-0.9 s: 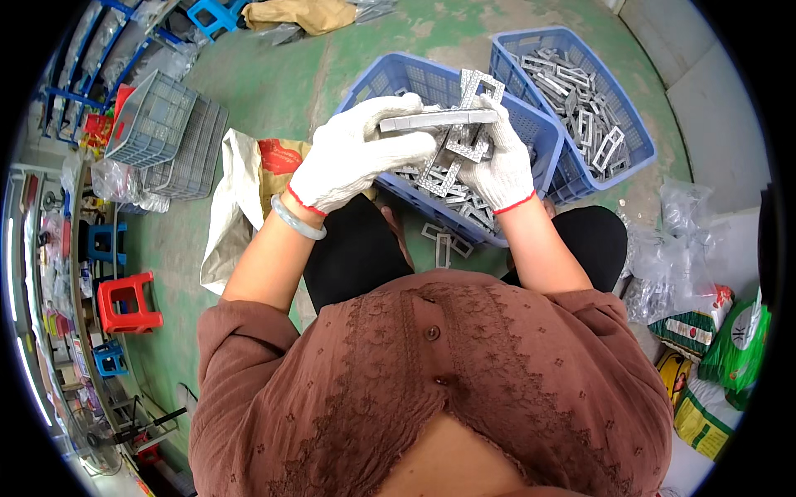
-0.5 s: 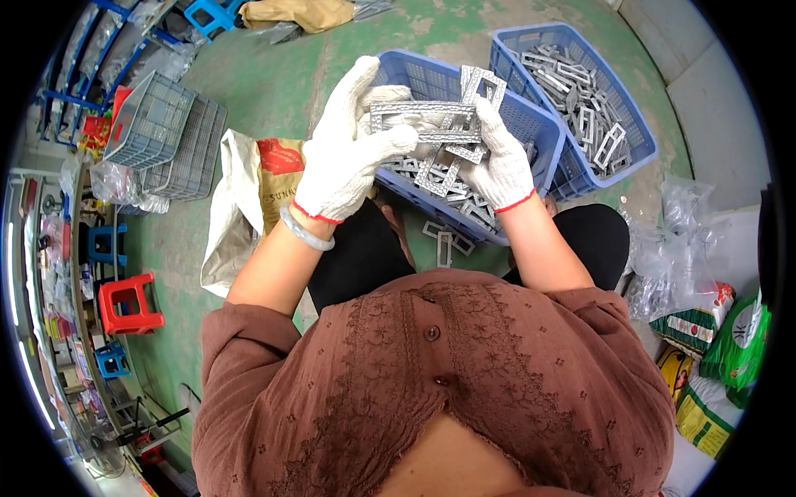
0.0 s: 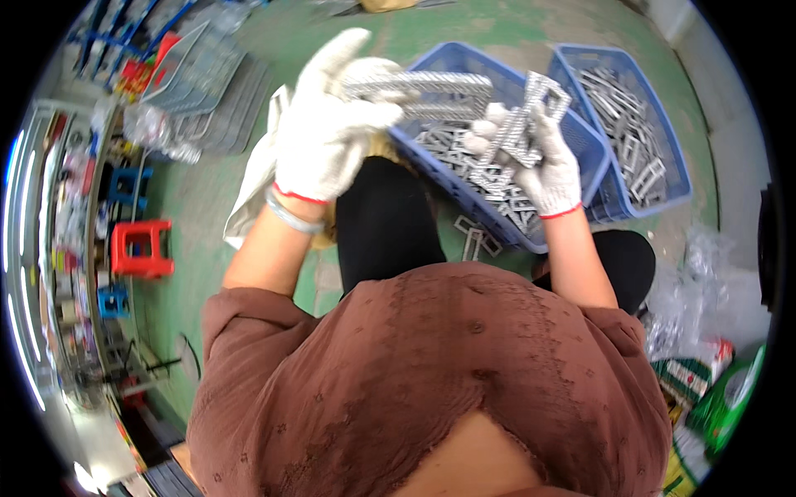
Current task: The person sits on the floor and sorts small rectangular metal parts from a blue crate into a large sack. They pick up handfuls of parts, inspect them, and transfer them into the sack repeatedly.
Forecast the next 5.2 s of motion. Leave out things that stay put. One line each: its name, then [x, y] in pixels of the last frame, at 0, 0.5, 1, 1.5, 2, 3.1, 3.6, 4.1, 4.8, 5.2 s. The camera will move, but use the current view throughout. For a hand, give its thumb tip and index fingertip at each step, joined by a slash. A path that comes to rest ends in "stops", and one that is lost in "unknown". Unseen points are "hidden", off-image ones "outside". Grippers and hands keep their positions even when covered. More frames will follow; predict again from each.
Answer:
bunch of rectangular metal parts: [525, 121] [502, 140] [507, 140] [512, 140] [516, 137] [542, 136] stops
rectangular metal frame part: hidden hidden hidden hidden hidden [498, 95] [493, 101] [486, 98] [471, 104] [470, 99]
left hand: [384, 110]/[358, 39] [251, 174]/[239, 150] [499, 154]/[487, 58] [503, 176]/[526, 78] [518, 169]/[519, 95] [449, 100]/[475, 96] [447, 95]/[467, 81] [443, 92]/[459, 81] [438, 110]/[448, 86] [446, 111]/[455, 81]
right hand: [545, 111]/[503, 106] [523, 119]/[505, 103] [534, 116]/[515, 105] [550, 98]/[515, 89] [560, 100]/[514, 86] [559, 128]/[534, 93] [554, 126]/[527, 95] [546, 124]/[520, 101] [543, 124]/[522, 102] [546, 128]/[519, 96]

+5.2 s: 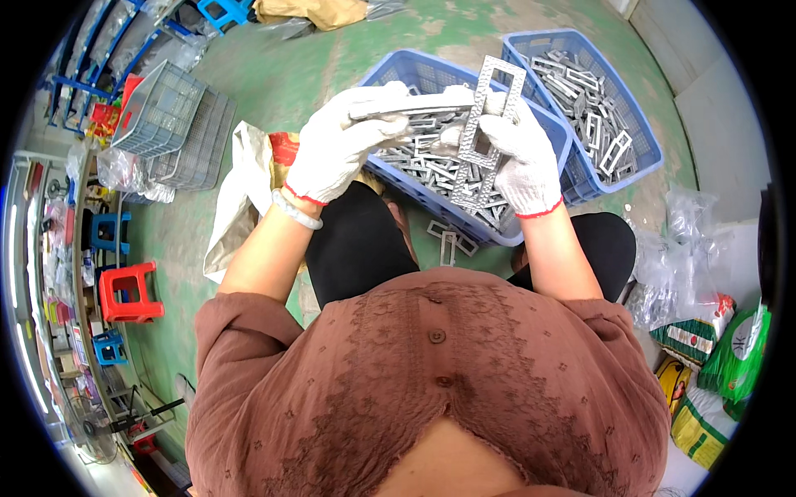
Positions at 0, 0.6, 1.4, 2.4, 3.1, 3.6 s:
bunch of rectangular metal parts: [486, 133] [487, 134] [465, 147] [456, 188] [460, 179] [478, 178]
rectangular metal frame part: [410, 107] [415, 109] [221, 161] hidden hidden hidden
rectangular metal frame part: [491, 111] [493, 111] [469, 122] [467, 111] [465, 117] [428, 115]
left hand: [388, 122]/[395, 91] [404, 131]/[399, 84] [225, 183]/[178, 144] [466, 174]/[427, 164] [424, 142]/[423, 117] [388, 136]/[386, 112]
right hand: [489, 122]/[461, 95] [488, 119]/[462, 94] [481, 122]/[443, 110] [457, 137]/[449, 93] [455, 132]/[454, 87] [472, 122]/[462, 90]

